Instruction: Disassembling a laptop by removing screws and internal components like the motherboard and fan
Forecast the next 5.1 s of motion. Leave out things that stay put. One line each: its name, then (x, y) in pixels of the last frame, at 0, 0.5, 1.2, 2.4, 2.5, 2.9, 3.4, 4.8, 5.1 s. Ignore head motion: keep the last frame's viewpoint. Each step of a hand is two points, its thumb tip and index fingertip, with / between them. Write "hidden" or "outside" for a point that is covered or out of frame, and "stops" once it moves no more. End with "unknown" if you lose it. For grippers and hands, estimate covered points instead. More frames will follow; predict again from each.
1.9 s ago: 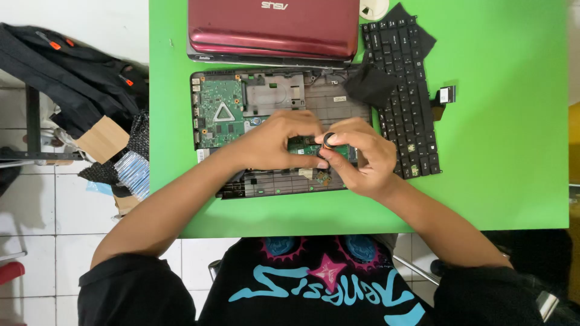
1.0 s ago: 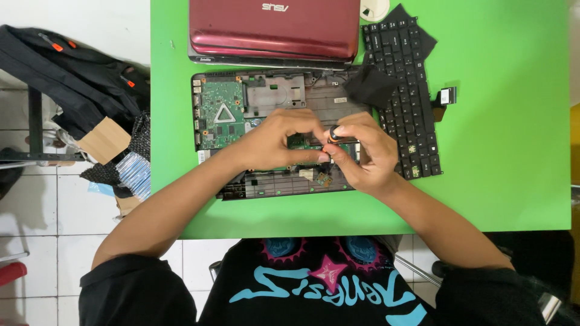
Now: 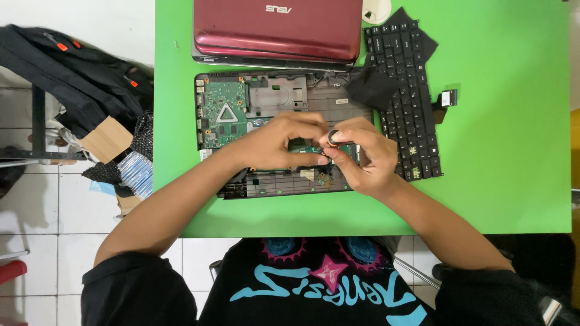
orange and black screwdriver: (333, 141) (334, 139) (327, 151) (329, 148) (331, 145) (329, 135) (324, 151) (325, 141) (319, 144)
left hand: (328, 159)/(329, 155) (331, 163)/(319, 146) (329, 165)/(326, 158) (330, 165)/(321, 150) (329, 162)/(323, 151) (324, 153)/(329, 148) (325, 170)/(316, 152) (330, 167)/(320, 149) (324, 167)/(330, 158)
right hand: (322, 148)/(334, 138) (326, 146)/(338, 133) (328, 156)/(327, 143) (325, 159)/(334, 142) (320, 153)/(333, 139) (324, 143)/(331, 127) (312, 160)/(325, 143) (321, 146)/(324, 133) (325, 147)/(320, 138)

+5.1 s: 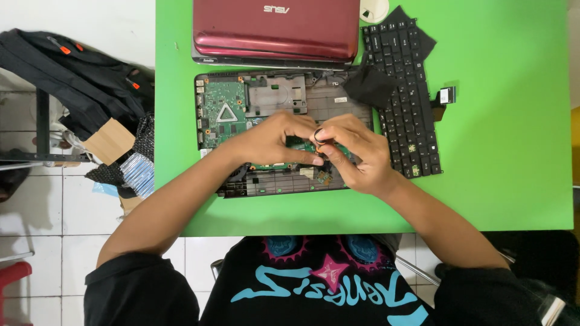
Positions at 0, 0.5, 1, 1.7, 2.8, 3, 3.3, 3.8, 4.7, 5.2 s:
orange and black screwdriver: (318, 141) (326, 141) (326, 141) (326, 141) (355, 127) (358, 123) (368, 116) (364, 115) (354, 120) (353, 117)
left hand: (324, 164)/(329, 156) (332, 165)/(321, 147) (326, 160)/(324, 151) (321, 156)/(319, 147) (323, 167)/(323, 152) (323, 155)/(322, 150) (315, 134)/(315, 132) (328, 135)/(332, 131) (323, 136)/(327, 133) (287, 97)/(288, 89)
right hand: (324, 144)/(318, 135) (321, 142)/(327, 130) (320, 150)/(324, 130) (316, 152)/(329, 114) (347, 127)/(369, 96) (353, 123)/(376, 94) (366, 113)/(390, 91) (361, 113)/(382, 91) (350, 120)/(373, 102) (350, 115)/(369, 101)

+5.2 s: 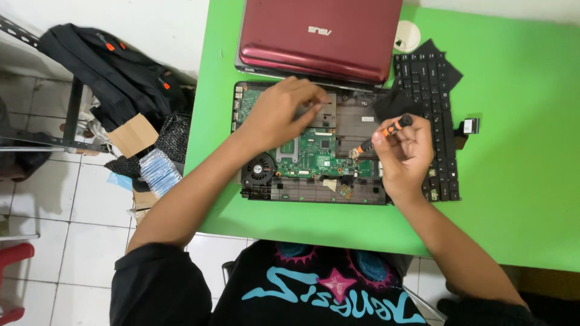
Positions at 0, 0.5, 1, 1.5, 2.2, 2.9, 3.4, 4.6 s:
orange and black screwdriver: (381, 136) (392, 138) (404, 136) (409, 141) (410, 142) (463, 127) (452, 126) (470, 125)
left hand: (320, 110)/(322, 103) (314, 191)/(324, 136) (327, 189)/(335, 149) (339, 179)/(334, 157) (340, 175)/(334, 154) (362, 177)/(376, 161) (377, 183)/(387, 165) (392, 194)/(405, 165)
right hand: (378, 134)/(397, 122) (405, 123)/(394, 129) (421, 122)/(407, 125) (427, 128)/(413, 128) (427, 130)/(410, 129) (489, 115)/(467, 112) (469, 113)/(447, 112) (495, 115)/(472, 112)

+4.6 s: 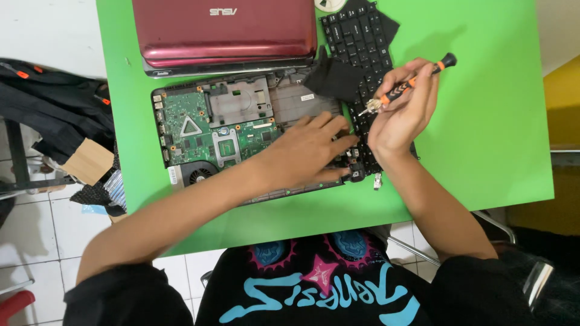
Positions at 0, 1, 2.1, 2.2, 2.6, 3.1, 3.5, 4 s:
orange and black screwdriver: (407, 85) (416, 83) (417, 81) (419, 81) (425, 79) (424, 77) stops
small port circuit board: hidden hidden (353, 152) (354, 152) (351, 134) (346, 114) (354, 138) (358, 136)
left hand: (348, 174)/(355, 139) (349, 173)/(358, 137) (349, 149)/(361, 143) (350, 145)/(365, 146) (343, 148)/(358, 148) (336, 122)/(337, 106) (346, 130)/(359, 117) (345, 134)/(354, 127)
right hand: (429, 69)/(407, 69) (440, 66)/(416, 66) (445, 65)/(423, 63) (447, 66)/(425, 63) (455, 63)/(432, 60) (451, 60)/(429, 59) (449, 60)/(428, 60) (446, 60)/(423, 61)

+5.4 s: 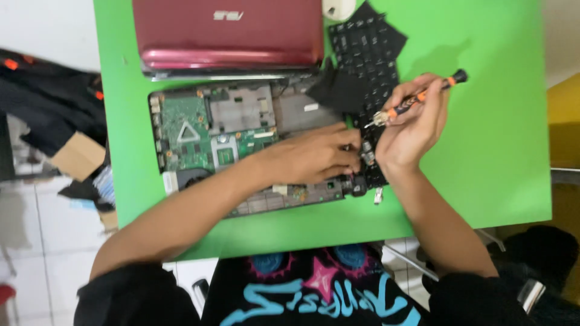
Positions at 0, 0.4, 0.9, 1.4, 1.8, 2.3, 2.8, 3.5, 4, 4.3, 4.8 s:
orange and black screwdriver: (416, 100) (420, 100) (421, 100) (409, 101) (407, 104) (280, 111) (293, 115) (288, 126) (288, 126) (288, 126) (297, 115)
left hand: (354, 174)/(352, 169) (353, 155)/(353, 158) (321, 148)/(327, 144) (232, 133)/(235, 127) (236, 141)/(227, 124) (228, 135)/(222, 128) (211, 144)/(210, 141) (166, 114)/(174, 97) (152, 108)/(155, 106) (161, 112)/(154, 108) (165, 111)/(158, 99)
right hand: (444, 84)/(422, 82) (446, 86)/(423, 83) (445, 86)/(424, 84) (429, 85)/(410, 86) (424, 87)/(410, 92) (271, 115)/(269, 109) (281, 116)/(281, 111) (274, 128)/(273, 120) (274, 128)/(272, 119) (275, 126)/(272, 117) (284, 116)/(281, 106)

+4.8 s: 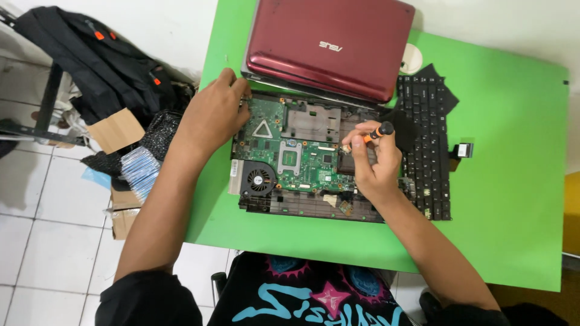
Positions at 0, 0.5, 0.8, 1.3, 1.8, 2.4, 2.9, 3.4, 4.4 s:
orange and black screwdriver: (369, 138) (363, 140) (362, 143) (366, 144) (365, 143) (299, 90) (296, 104) (288, 109) (289, 101)
left hand: (245, 108)/(243, 97) (248, 103)/(240, 97) (245, 104)/(240, 99) (246, 112)/(243, 93) (247, 114)/(246, 96) (278, 106)/(276, 106) (274, 117)/(275, 113) (273, 119)/(279, 116) (282, 131)/(286, 111)
right hand: (357, 136)/(357, 127) (354, 138)/(355, 128) (351, 140)/(353, 133) (355, 142)/(356, 134) (354, 141)/(356, 136) (293, 87)/(292, 88) (289, 102)/(287, 102) (276, 108)/(279, 107) (282, 109)/(296, 75)

